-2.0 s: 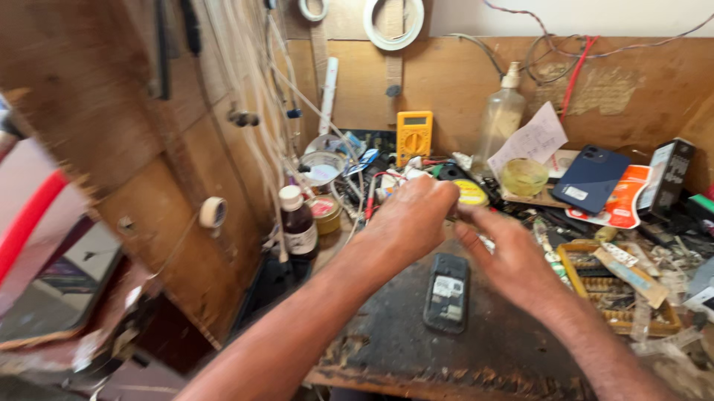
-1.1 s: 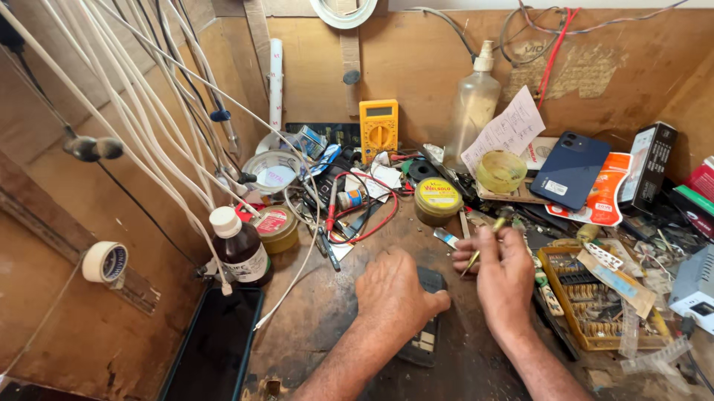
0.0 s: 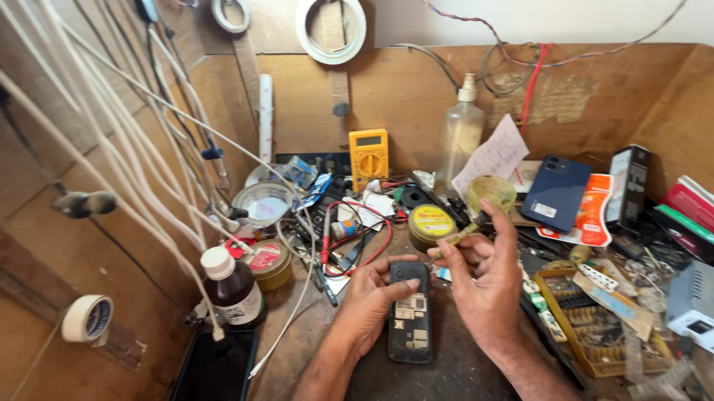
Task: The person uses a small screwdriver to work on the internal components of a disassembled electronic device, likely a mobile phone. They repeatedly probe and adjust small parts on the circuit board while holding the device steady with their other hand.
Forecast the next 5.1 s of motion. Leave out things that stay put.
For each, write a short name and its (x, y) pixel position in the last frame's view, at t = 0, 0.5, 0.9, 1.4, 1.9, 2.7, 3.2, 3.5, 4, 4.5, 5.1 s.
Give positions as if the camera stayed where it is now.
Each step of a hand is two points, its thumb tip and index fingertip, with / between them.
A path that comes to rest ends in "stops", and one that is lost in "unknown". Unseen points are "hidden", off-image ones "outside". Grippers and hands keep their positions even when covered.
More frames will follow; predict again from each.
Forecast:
small gold screwdriver: (460, 236) (444, 248) (450, 250) (455, 251) (452, 254) (442, 248) (441, 250) (442, 247) (441, 250) (433, 265) (425, 274)
right hand: (444, 248)/(483, 201) (434, 257)/(460, 217) (440, 260)/(464, 217) (447, 261)/(469, 216) (438, 262)/(458, 219) (430, 253)/(453, 210) (428, 259)/(450, 213) (427, 256)/(450, 211) (430, 257)/(450, 210) (433, 258)/(443, 249) (431, 276)/(441, 266)

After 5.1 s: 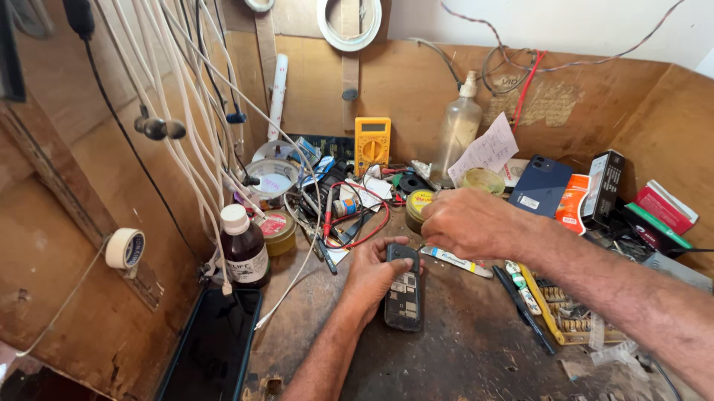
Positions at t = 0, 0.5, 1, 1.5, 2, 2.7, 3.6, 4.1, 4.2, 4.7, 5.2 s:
small gold screwdriver: (424, 246) (422, 245) (426, 232) (431, 221) (433, 223) (431, 222) (431, 219) (433, 219) (432, 221) stops
right hand: (430, 248)/(439, 240) (433, 240)/(437, 234) (421, 232)/(418, 212) (420, 222)/(432, 188) (428, 219)/(437, 191) (423, 217)/(435, 186) (426, 211)/(440, 179) (434, 219)/(447, 188) (418, 218)/(439, 184) (431, 215)/(444, 187) (437, 218)/(452, 189)

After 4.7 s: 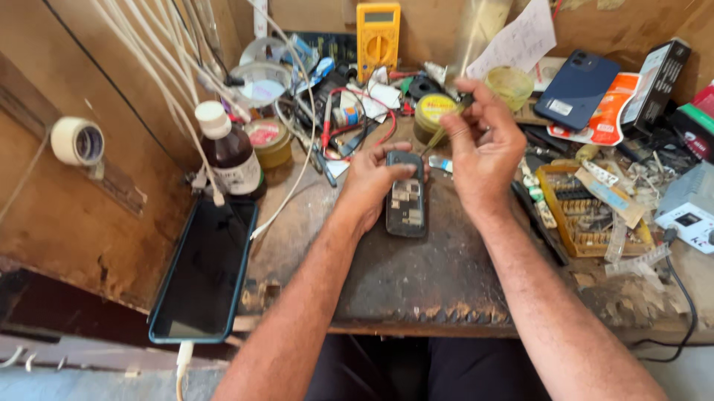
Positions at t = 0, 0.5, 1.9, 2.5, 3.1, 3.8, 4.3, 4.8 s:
small gold screwdriver: (444, 126) (443, 125) (451, 119) (451, 121) (457, 112) (418, 120) (425, 113) (432, 114)
right hand: (443, 113)/(461, 76) (450, 116)/(472, 78) (452, 114)/(471, 71) (445, 120)/(477, 64) (457, 113)/(492, 63) (416, 120)/(432, 75) (414, 123)/(442, 68) (426, 118)/(458, 68)

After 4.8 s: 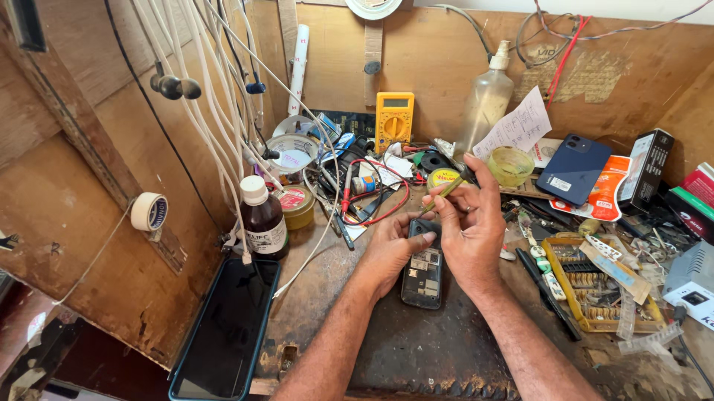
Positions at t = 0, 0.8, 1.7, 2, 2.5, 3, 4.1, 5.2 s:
small gold screwdriver: (444, 194) (439, 197) (433, 196) stops
right hand: (439, 197)/(466, 158) (429, 201)/(455, 161) (422, 208)/(445, 164) (416, 204)/(436, 165) (420, 193)/(439, 160) (425, 183)/(435, 152) (428, 185)/(435, 161) (433, 187)/(440, 166)

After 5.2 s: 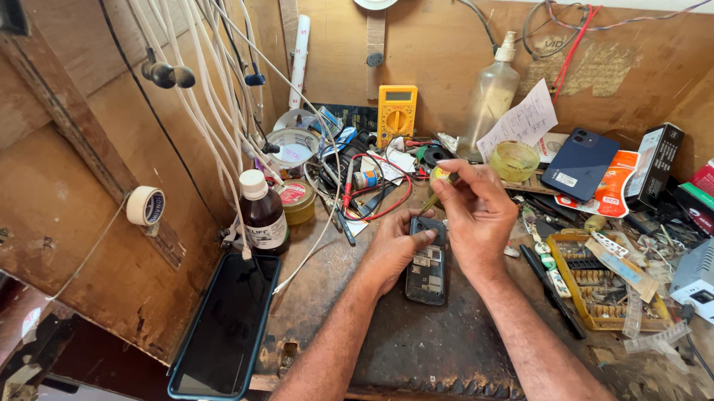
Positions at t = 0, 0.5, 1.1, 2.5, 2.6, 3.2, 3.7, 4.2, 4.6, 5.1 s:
black phone with back cover removed: (426, 262) (425, 261) (426, 262) (414, 227) (427, 217) (439, 220) (433, 208) (421, 229) stops
small gold screwdriver: (437, 195) (442, 190) (444, 191) (497, 191) (496, 192) (496, 193) (479, 197) (479, 188) (474, 191) (471, 195)
left hand: (433, 234)/(433, 215) (433, 233)/(434, 213) (433, 234)/(434, 213) (427, 225)/(429, 198) (417, 224)/(432, 209) (421, 228)/(440, 219) (422, 216)/(440, 202) (434, 209)/(426, 183) (434, 209)/(428, 180) (429, 212)/(419, 183)
right hand: (437, 181)/(445, 159) (447, 183)/(454, 155) (443, 184)/(459, 153) (502, 187)/(532, 159) (501, 187)/(530, 158) (497, 189)/(521, 161) (477, 193)/(502, 160) (467, 200)/(493, 162) stops

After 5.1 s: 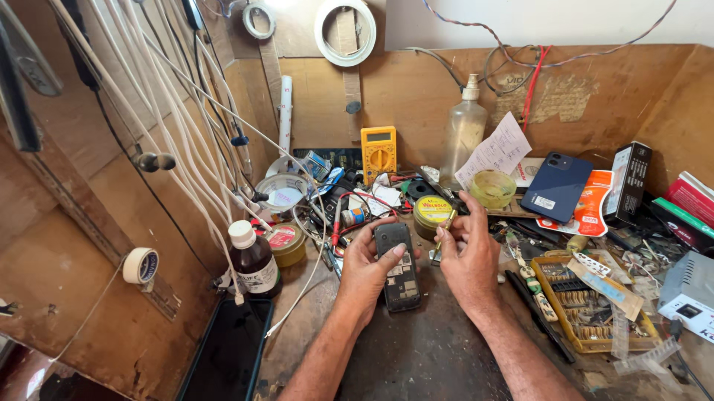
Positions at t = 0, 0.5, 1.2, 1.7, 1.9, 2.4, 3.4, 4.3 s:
black phone with back cover removed: (397, 267) (404, 276) (404, 254) (404, 239) (408, 239) (406, 237) (410, 237) (413, 238)
left hand: (406, 248)/(396, 221) (411, 256)/(405, 228) (395, 259)/(408, 241) (410, 252)/(417, 216) (421, 251)/(421, 223) (417, 251)/(417, 230) stops
right hand: (443, 231)/(462, 193) (447, 223)/(477, 188) (450, 222)/(480, 188) (454, 224)/(474, 192) (441, 224)/(444, 207) (431, 229)/(430, 226) (434, 232)/(433, 232) (436, 232)/(434, 230)

